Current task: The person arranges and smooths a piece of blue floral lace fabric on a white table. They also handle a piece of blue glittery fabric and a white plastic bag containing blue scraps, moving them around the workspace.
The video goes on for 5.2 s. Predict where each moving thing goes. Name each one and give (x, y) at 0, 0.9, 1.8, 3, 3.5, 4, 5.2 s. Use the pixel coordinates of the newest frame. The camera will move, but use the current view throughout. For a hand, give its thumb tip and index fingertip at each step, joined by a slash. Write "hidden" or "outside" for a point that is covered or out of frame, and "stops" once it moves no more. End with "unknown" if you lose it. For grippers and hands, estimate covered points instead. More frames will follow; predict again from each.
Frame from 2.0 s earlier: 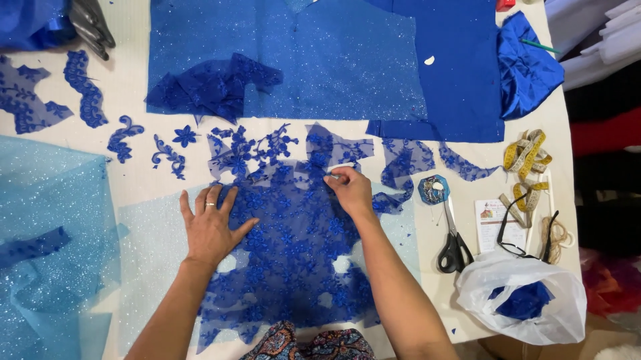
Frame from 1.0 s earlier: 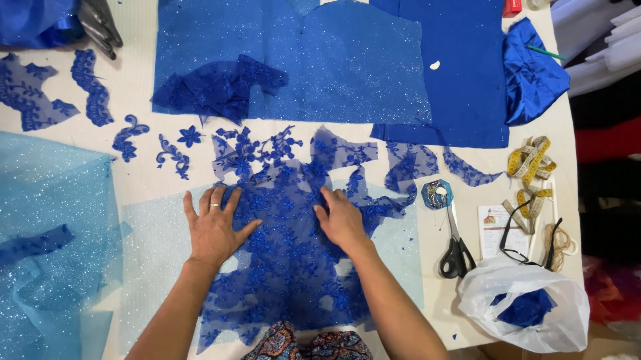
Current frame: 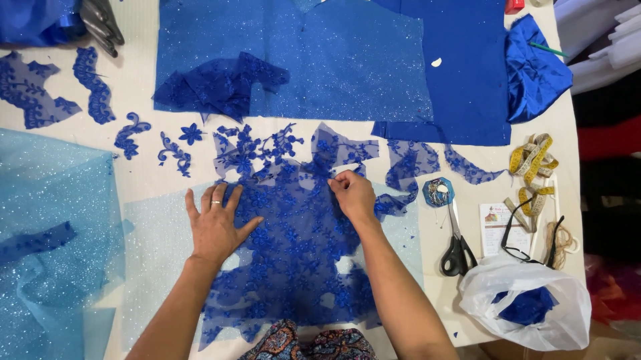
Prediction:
large blue floral lace piece: (294, 250) (281, 249) (276, 257) (285, 263) stops
left hand: (261, 218)/(239, 189) (246, 217)/(239, 202) (233, 235)/(228, 216) (247, 326)/(245, 322) (249, 306)/(246, 308) (254, 303)/(249, 308) (248, 306)/(246, 310)
right hand: (330, 185)/(335, 184) (278, 244)/(285, 213) (287, 247)/(295, 215) (336, 349)/(344, 339) (318, 357)/(336, 329) (319, 330)/(323, 315) (370, 324)/(373, 323)

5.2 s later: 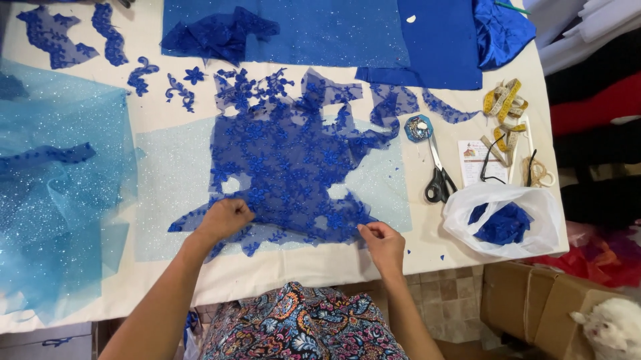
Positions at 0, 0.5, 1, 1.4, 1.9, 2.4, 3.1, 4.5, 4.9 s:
left hand: (250, 216)/(249, 222) (240, 220)/(243, 218) (236, 228)/(241, 226) (235, 225)/(236, 224) (234, 229)/(233, 225) (221, 233)/(215, 219) (210, 236)/(205, 219) (266, 240)/(267, 233) (267, 237)/(266, 235)
right hand: (360, 228)/(363, 229) (364, 228)/(366, 231) (355, 243)/(363, 242) (346, 248)/(356, 246) (341, 246)/(343, 244) (339, 250)/(344, 245) (352, 252)/(354, 253) (339, 256)/(336, 247) (344, 250)/(341, 242)

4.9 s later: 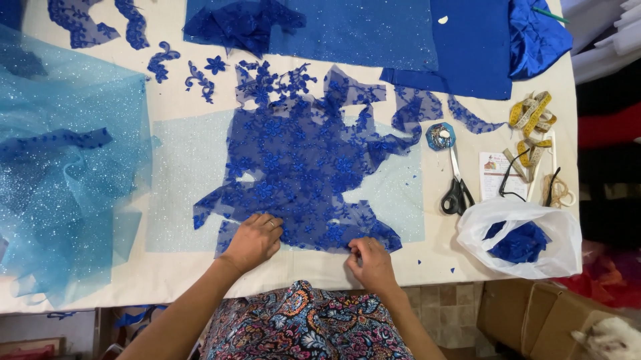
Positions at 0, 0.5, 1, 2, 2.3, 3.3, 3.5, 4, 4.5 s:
left hand: (278, 237)/(277, 235) (284, 244)/(279, 229) (288, 233)/(285, 223) (278, 241)/(276, 234) (267, 204)/(260, 204) (241, 115)/(238, 109) (241, 115)/(238, 111) (239, 120)/(236, 120) (256, 127)/(252, 129)
right hand: (354, 255)/(351, 248) (362, 249)/(355, 243) (364, 245)/(357, 236) (347, 261)/(341, 250) (345, 249)/(345, 241) (341, 115)/(345, 112) stops

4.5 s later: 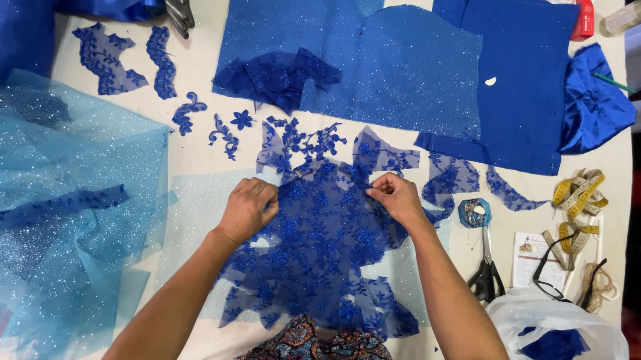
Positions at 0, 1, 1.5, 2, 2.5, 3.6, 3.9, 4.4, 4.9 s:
left hand: (276, 198)/(271, 201) (270, 183)/(270, 177) (262, 190)/(261, 185) (254, 187)/(257, 182) (276, 157)/(265, 146) (271, 141)/(276, 133) (268, 148)/(276, 143) (306, 238)/(301, 206) (309, 248)/(308, 207)
right hand: (370, 194)/(373, 191) (373, 194)/(378, 191) (378, 191)/(384, 188) (377, 191)/(383, 189) (300, 221)/(301, 211) (287, 220)/(287, 195) (291, 210)/(292, 192) (350, 167)/(353, 164) (399, 169)/(403, 166)

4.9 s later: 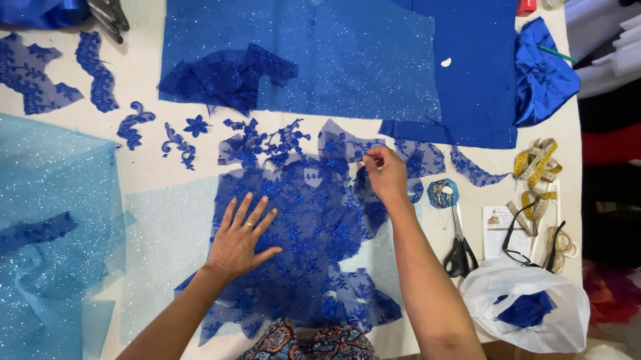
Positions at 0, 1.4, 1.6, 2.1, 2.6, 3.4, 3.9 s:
left hand: (283, 251)/(277, 209) (293, 253)/(291, 211) (294, 255)/(291, 213) (311, 265)/(311, 224) (319, 269)/(321, 228) (318, 275)/(323, 233) (282, 235)/(270, 198)
right hand: (365, 159)/(368, 156) (341, 180)/(352, 172) (351, 182)/(359, 173) (373, 243)/(380, 242) (353, 243)/(359, 244) (357, 252)/(362, 252) (345, 234)/(353, 234)

